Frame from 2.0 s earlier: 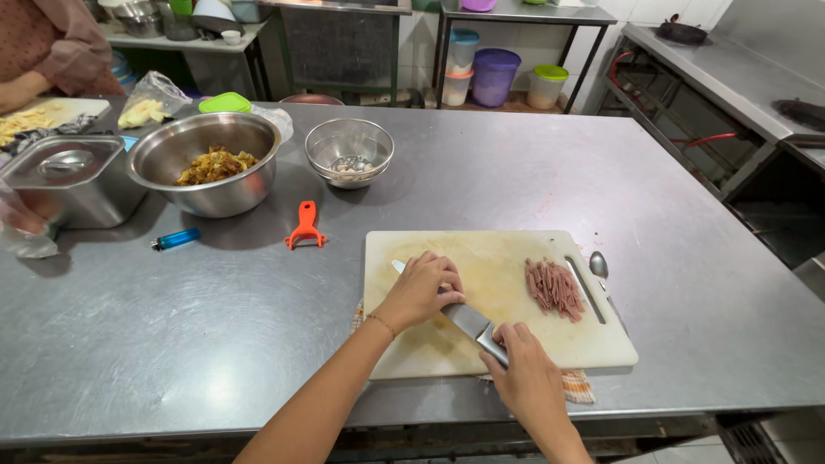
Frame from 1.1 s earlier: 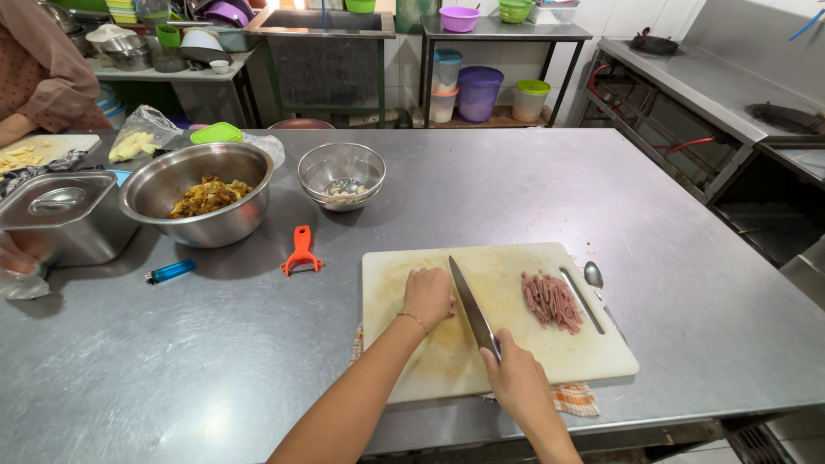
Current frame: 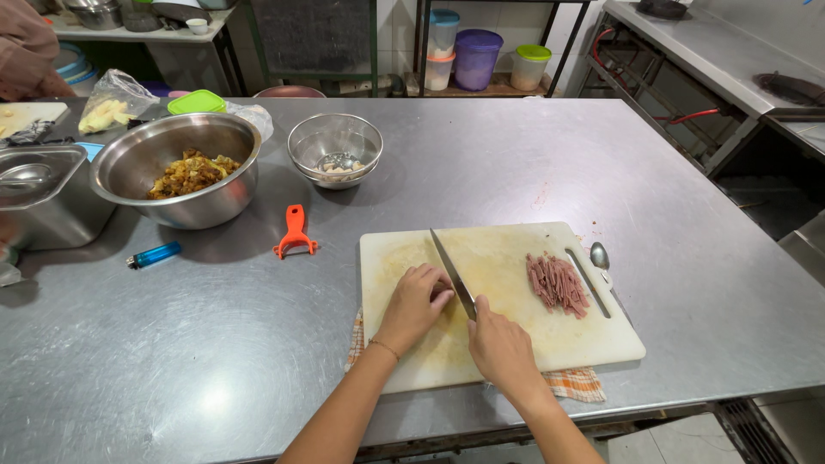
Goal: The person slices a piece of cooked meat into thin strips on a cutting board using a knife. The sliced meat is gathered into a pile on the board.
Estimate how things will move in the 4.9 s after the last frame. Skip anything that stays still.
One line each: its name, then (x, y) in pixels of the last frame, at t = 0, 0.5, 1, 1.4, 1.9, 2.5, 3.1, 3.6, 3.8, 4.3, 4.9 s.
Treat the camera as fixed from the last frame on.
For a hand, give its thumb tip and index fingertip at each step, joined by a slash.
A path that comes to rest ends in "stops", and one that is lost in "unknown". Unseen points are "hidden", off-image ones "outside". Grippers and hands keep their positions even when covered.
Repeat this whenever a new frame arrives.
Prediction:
steel kitchen knife: (459, 286) (452, 286) (444, 274) (455, 292) (450, 288) (440, 273) (461, 289) (443, 289) (436, 277) (449, 300) (441, 291)
small bunch of meat strips: (440, 290) (438, 293) (439, 292) (436, 293) (436, 296) (434, 296) (432, 296) (431, 297) (429, 298) stops
left hand: (449, 295)/(444, 288) (444, 293)/(443, 290) (443, 293)/(441, 290) (444, 293)/(441, 291) (441, 297)/(440, 293) (439, 298)/(439, 294) (437, 292)/(434, 291) (436, 298)/(434, 296) stops
right hand: (471, 323)/(482, 304) (465, 327)/(475, 311) (464, 313)/(462, 301) (471, 331)/(478, 312) (463, 332)/(472, 305) (453, 311)/(460, 282) (473, 328)/(483, 301) (457, 330)/(465, 306) (448, 314)/(455, 303) (463, 342)/(470, 314) (456, 333)/(464, 308)

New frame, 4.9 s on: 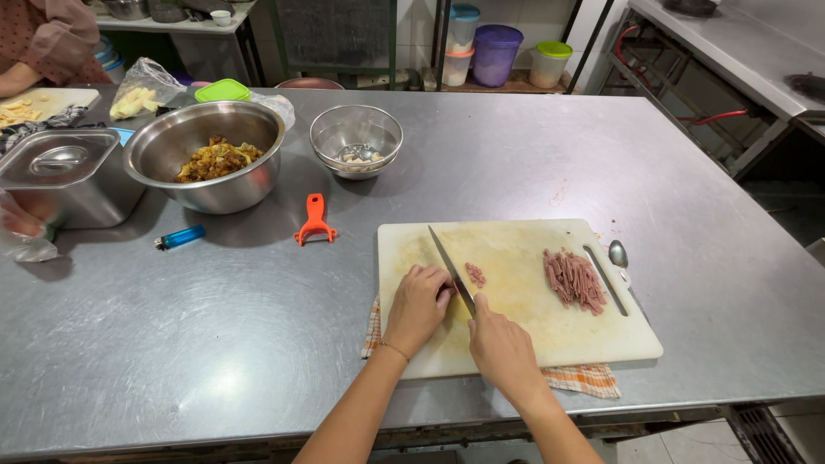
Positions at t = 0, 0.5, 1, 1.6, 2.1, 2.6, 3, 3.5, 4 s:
steel kitchen knife: (459, 282) (457, 285) (447, 272) (486, 290) (454, 284) (447, 274) (483, 280) (455, 282) (450, 285)
pile of diced meat: (476, 275) (476, 275) (476, 275) (484, 276) (498, 274) stops
right hand: (472, 324)/(481, 300) (469, 325)/(477, 303) (466, 308)/(465, 297) (501, 332)/(510, 303) (470, 329)/(480, 305) (460, 312)/(466, 305) (491, 317)/(502, 298) (468, 325)/(479, 299) (462, 328)/(472, 303)

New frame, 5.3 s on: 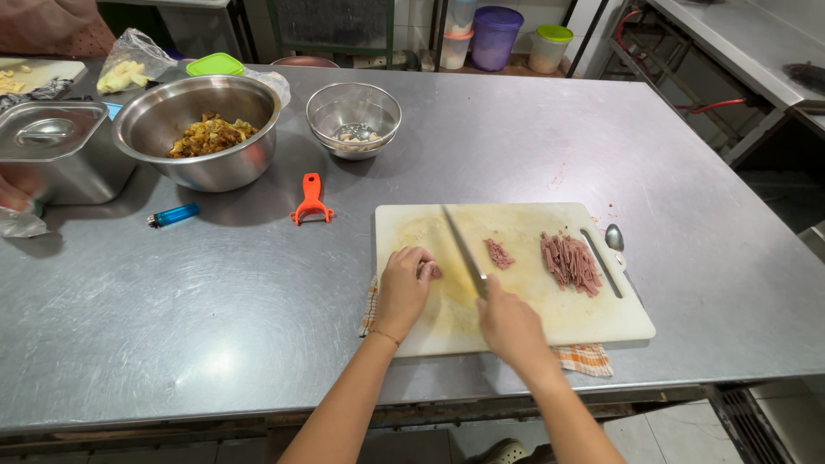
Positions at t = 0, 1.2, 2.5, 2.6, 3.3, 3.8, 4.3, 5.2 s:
steel kitchen knife: (469, 260) (439, 271) (430, 268) (425, 262) (489, 259) (425, 276) (506, 255) (508, 239)
small bunch of meat strips: (431, 271) (428, 275) (418, 279) (417, 279) (408, 277) hidden hidden hidden
pile of diced meat: (498, 254) (498, 254) (498, 254) (498, 254) (500, 256) (499, 255) (514, 252) hidden
left hand: (432, 266)/(429, 266) (430, 276)/(429, 274) (427, 280)/(423, 274) (426, 280)/(422, 276) (419, 273)/(416, 278) (413, 261)/(409, 265) (417, 263)/(413, 268) (577, 260)/(600, 264)
right hand: (480, 302)/(492, 280) (450, 313)/(459, 297) (444, 308)/(451, 295) (439, 298)/(446, 292) (495, 292)/(506, 274) (441, 317)/(453, 295) (512, 292)/(526, 276) (528, 306)/(527, 286)

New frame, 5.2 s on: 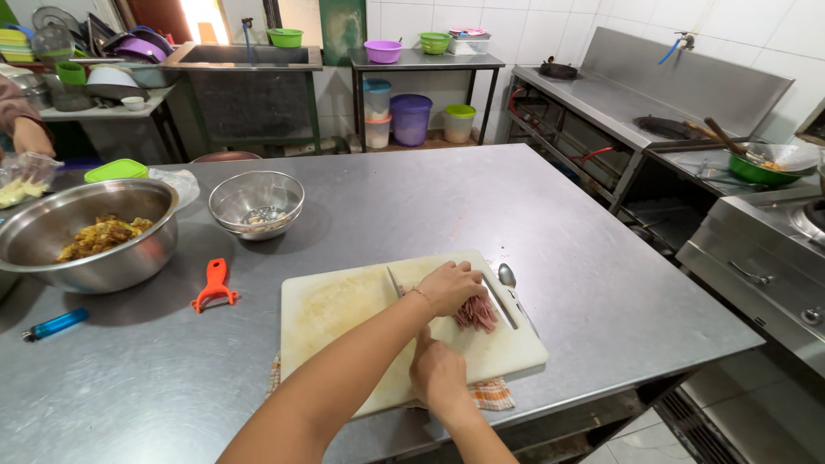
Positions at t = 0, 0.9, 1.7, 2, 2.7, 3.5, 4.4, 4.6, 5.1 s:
steel kitchen knife: (398, 291) (398, 293) (403, 317) (396, 321) (392, 316) stops
left hand: (461, 299)/(481, 300) (462, 302)/(467, 306) (346, 336)/(338, 335) (349, 343)/(340, 340) (320, 341)/(314, 340) (334, 324)/(333, 326) (322, 348)/(318, 345) (324, 348)/(316, 350) (317, 350)/(315, 352)
right hand: (425, 351)/(424, 332) (425, 352)/(425, 334) (416, 349)/(422, 337) (405, 356)/(416, 342) (401, 353)/(412, 340) stops

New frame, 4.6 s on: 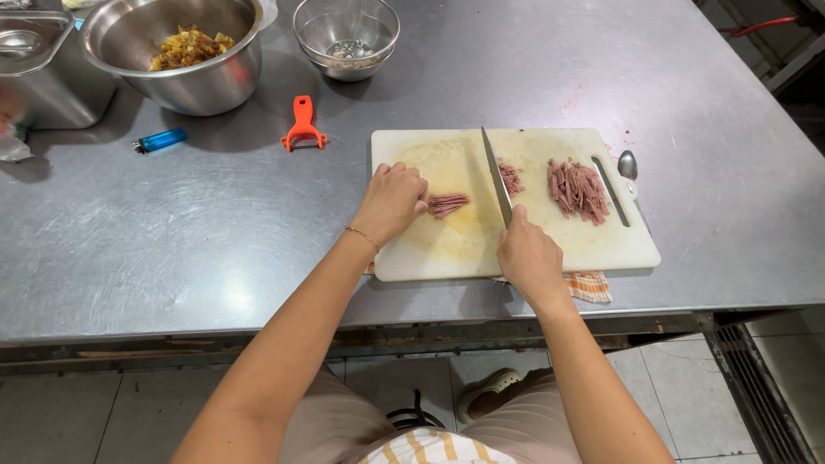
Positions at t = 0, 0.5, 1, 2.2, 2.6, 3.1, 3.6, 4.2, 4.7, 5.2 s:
steel kitchen knife: (500, 188) (502, 188) (502, 187) (470, 200) (460, 178) (489, 196) (485, 195) (459, 183) (469, 206) (502, 190)
left hand: (424, 207)/(417, 208) (417, 209)/(415, 210) (441, 237)/(424, 224) (457, 201)/(456, 196) (457, 201)/(457, 196) (459, 200)/(455, 198) (459, 195)/(455, 194) (456, 200)/(454, 197) stops
right hand: (503, 232)/(517, 225) (504, 232)/(518, 224) (504, 232)/(518, 224) (479, 243)/(492, 228) (479, 222)/(480, 211) (506, 238)/(514, 223) (495, 238)/(508, 227) (475, 222)/(479, 213) (479, 248)/(488, 232) (509, 229)/(523, 219)

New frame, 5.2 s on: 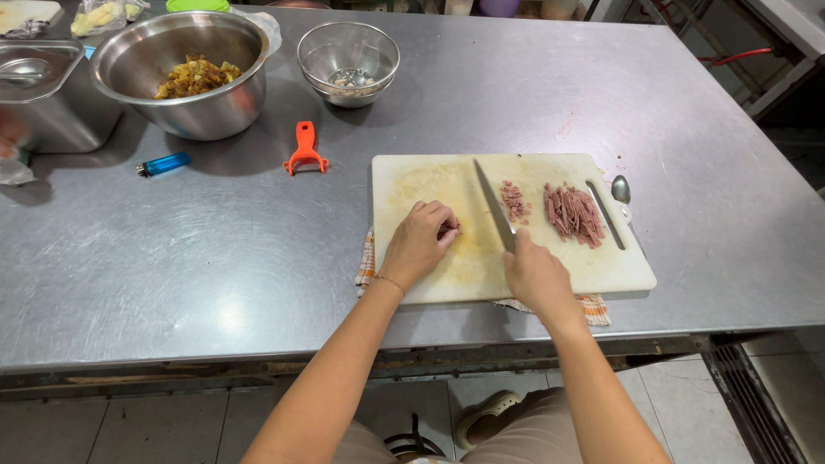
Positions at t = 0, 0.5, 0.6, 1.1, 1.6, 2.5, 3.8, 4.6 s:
steel kitchen knife: (499, 217) (461, 219) (458, 216) (461, 228) (500, 215) (449, 211) (517, 209) (446, 214)
left hand: (456, 232)/(451, 230) (450, 231)/(447, 226) (451, 231)/(447, 226) (449, 233)/(446, 227) (450, 229)/(448, 228) (447, 229)/(449, 226) (449, 226)/(444, 224) (439, 229)/(439, 227)
right hand: (506, 255)/(520, 245) (470, 258)/(484, 249) (469, 256)/(481, 247) (471, 271)/(483, 261) (506, 253)/(520, 247) (464, 251)/(470, 243) (523, 244)/(534, 236) (457, 252)/(467, 242)

